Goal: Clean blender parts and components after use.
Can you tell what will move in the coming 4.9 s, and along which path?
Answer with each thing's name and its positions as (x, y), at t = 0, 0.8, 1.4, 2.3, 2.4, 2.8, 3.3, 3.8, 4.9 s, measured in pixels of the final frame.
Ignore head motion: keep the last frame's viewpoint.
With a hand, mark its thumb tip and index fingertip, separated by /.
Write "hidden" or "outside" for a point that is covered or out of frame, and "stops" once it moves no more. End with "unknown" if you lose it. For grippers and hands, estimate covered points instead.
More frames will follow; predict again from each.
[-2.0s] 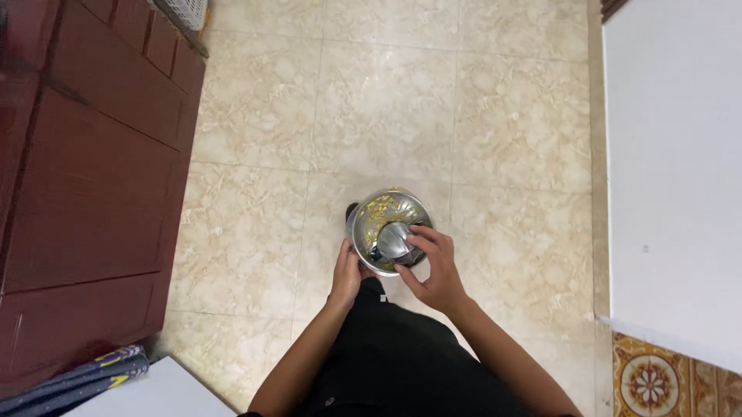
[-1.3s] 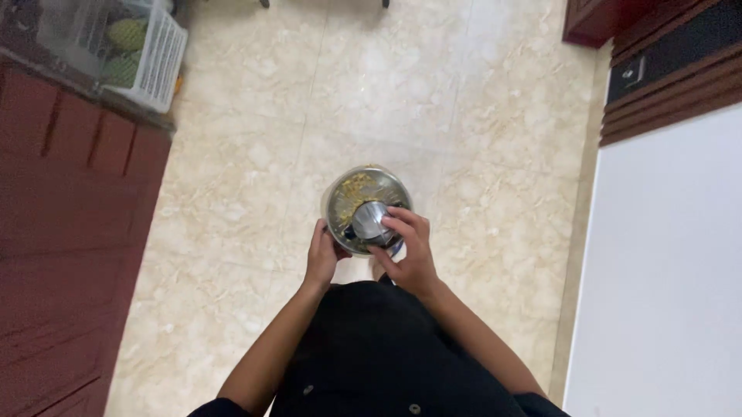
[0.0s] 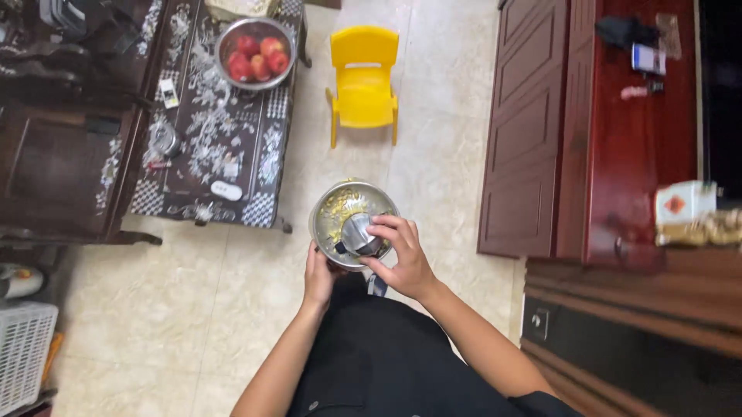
slotted steel strainer basket: (352, 221) outside outside outside outside outside outside outside outside
steel blender pot with black handle: (352, 228) outside outside outside outside outside outside outside outside
small steel cup with black handle: (361, 234) outside outside outside outside outside outside outside outside
left hand: (321, 245)/(330, 234) outside outside outside outside outside outside outside outside
right hand: (364, 261)/(371, 230) outside outside outside outside outside outside outside outside

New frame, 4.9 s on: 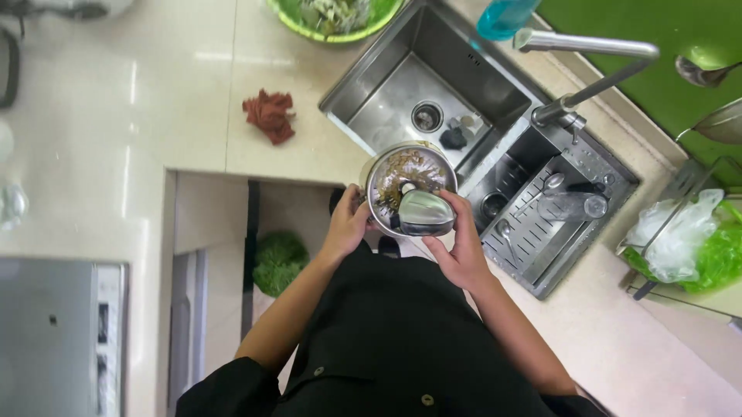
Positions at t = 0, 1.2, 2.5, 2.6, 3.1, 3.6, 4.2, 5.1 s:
slotted steel strainer basket: (410, 184) (412, 127) (464, 149) (467, 149) (460, 157) (419, 138) (380, 4) outside
steel blender pot with black handle: (408, 192) (410, 123) (416, 129) (410, 142) (403, 154) (388, 129) stops
small steel cup with black handle: (423, 213) hidden (412, 178) stops
thin white stick: hidden hidden hidden hidden (461, 165) (428, 127) (323, 29) (297, 52)
left hand: (372, 198)/(371, 196) (381, 114)/(384, 117) (398, 126)/(385, 122) (398, 136)/(382, 126) (388, 152)/(380, 144) (416, 115)/(416, 93) (337, 35)/(333, 43) (303, 47)/(301, 62)
right hand: (425, 237)/(444, 193) (412, 176)/(430, 174) (484, 159)/(480, 157) (487, 160)/(487, 157) (489, 166)/(489, 162) (451, 141)/(450, 145) outside (340, 0)/outside

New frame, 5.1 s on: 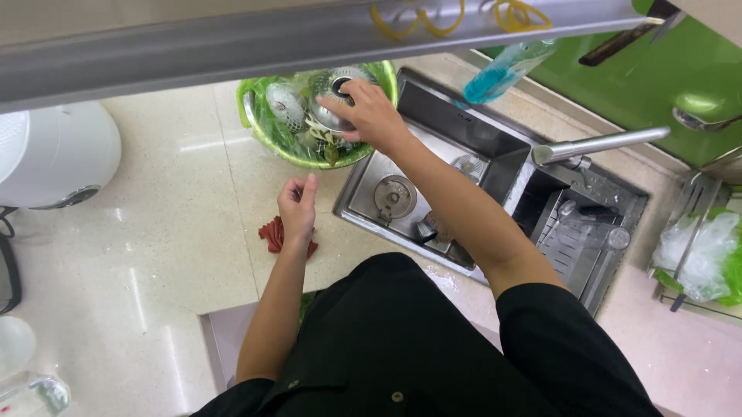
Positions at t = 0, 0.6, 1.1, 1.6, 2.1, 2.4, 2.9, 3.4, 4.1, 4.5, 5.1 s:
slotted steel strainer basket: (343, 97) (367, 71) (322, 85) (383, 106) (343, 71) (351, 76) (407, 153) (467, 192) (482, 179) (484, 176) (487, 168)
thin white stick: (304, 176) (293, 185) (290, 198) (304, 175) hidden hidden hidden hidden hidden hidden hidden
left hand: (312, 174)/(312, 186) (309, 184)/(316, 186) (306, 205)/(309, 207) (321, 191)/(313, 176) (323, 207)/(327, 193) (314, 207)/(321, 193) (376, 173)/(384, 169) (448, 184)/(455, 192) (461, 173)/(467, 180) (462, 171)/(467, 181) (470, 167)/(465, 175)
right hand: (339, 126)/(319, 86) (386, 72)/(382, 38) (335, 134)/(317, 88) (412, 103)/(402, 81) (338, 110)/(334, 64) (352, 115)/(347, 69) (448, 145)/(423, 148) (548, 185)/(560, 176) (592, 176)/(587, 170) (582, 191)/(600, 179) (543, 224)/(558, 210)

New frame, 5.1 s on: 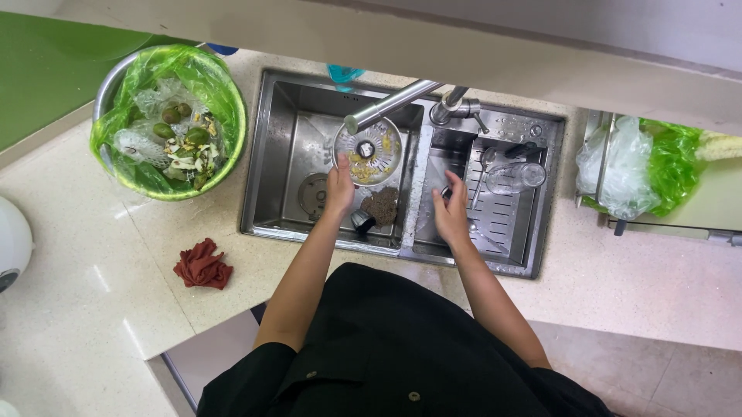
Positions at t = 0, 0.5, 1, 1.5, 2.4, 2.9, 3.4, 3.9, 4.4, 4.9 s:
slotted steel strainer basket: (368, 149) (354, 142) (339, 139) (363, 123) (291, 131) (314, 143) (214, 125) (171, 103) (169, 106) (340, 130)
left hand: (341, 155)/(355, 162) (326, 152)/(355, 162) (313, 154)/(338, 155) (332, 133)/(362, 138) (280, 149)/(284, 146) (285, 155)/(306, 144) (210, 138)/(209, 136) (197, 127)/(152, 113) (197, 129)/(157, 113) (299, 138)/(317, 130)
right hand: (434, 191)/(447, 172) (418, 201)/(428, 181) (413, 204)/(421, 187) (421, 208)/(429, 191) (406, 206)/(412, 188) (405, 202)/(406, 187) (324, 212)/(315, 194) (334, 214)/(329, 195) (345, 215)/(343, 195) (383, 179)/(383, 158)

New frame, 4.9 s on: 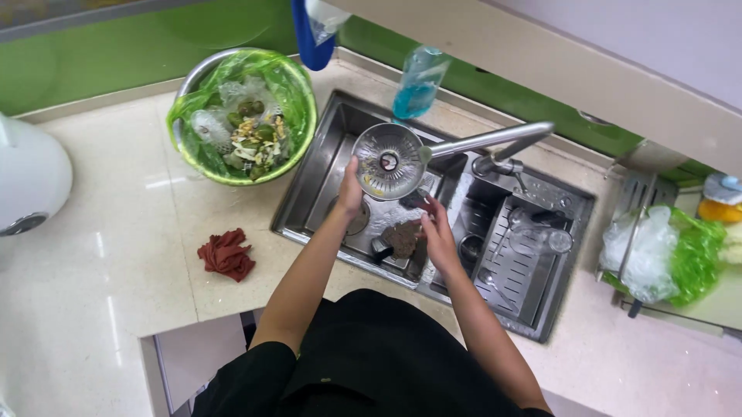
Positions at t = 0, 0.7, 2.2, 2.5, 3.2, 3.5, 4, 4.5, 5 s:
slotted steel strainer basket: (390, 161) (428, 175) (422, 160) (437, 161) (429, 165) (409, 180) (412, 194) (429, 199) (421, 182)
left hand: (352, 159)/(367, 157) (391, 158)/(413, 158) (389, 143)/(405, 134) (399, 138)/(421, 146) (397, 140)/(414, 133) (386, 166)/(392, 163) (383, 173)/(400, 186) (400, 181)/(416, 192) (386, 173)/(400, 175)
right hand: (425, 214)/(427, 196) (441, 192)/(439, 181) (430, 180)/(430, 170) (450, 183)/(458, 166) (437, 183)/(436, 172) (420, 183)/(418, 189) (423, 184)/(427, 159) (444, 187)/(445, 169) (438, 190)/(440, 177)

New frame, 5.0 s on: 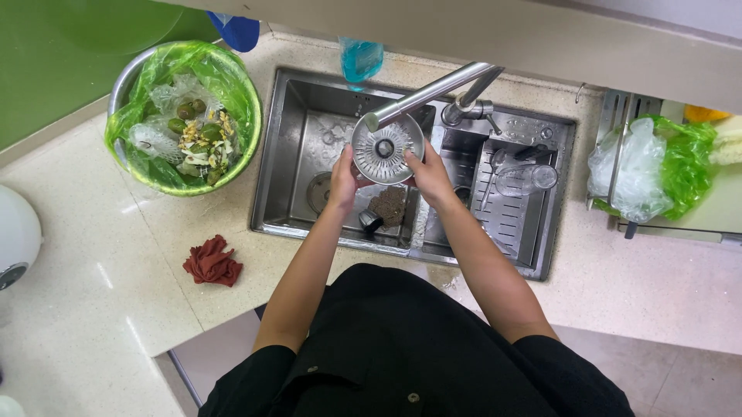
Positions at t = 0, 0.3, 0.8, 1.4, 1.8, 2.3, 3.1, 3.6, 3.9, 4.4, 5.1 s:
slotted steel strainer basket: (387, 147) (362, 146) (384, 134) (385, 129) (375, 129) (360, 145) (380, 129) (384, 140) (358, 145) (363, 139) (389, 145)
left hand: (348, 147)/(365, 144) (326, 154)/(364, 145) (340, 144)/(374, 139) (339, 135)/(375, 120) (325, 137)/(372, 128) (323, 138)/(345, 138) (342, 128)/(365, 127) (338, 134)/(362, 138) (316, 147)/(335, 141) (326, 148)/(347, 148) (362, 145)/(367, 134)
right hand: (406, 151)/(407, 137) (391, 141)/(383, 142) (362, 180)/(357, 145) (371, 191)/(367, 158) (373, 176)/(363, 164) (374, 138)/(377, 136) (397, 124)/(404, 115) (424, 118)/(403, 126) (392, 127)/(377, 131) (377, 141)/(370, 138) (374, 180)/(383, 133)

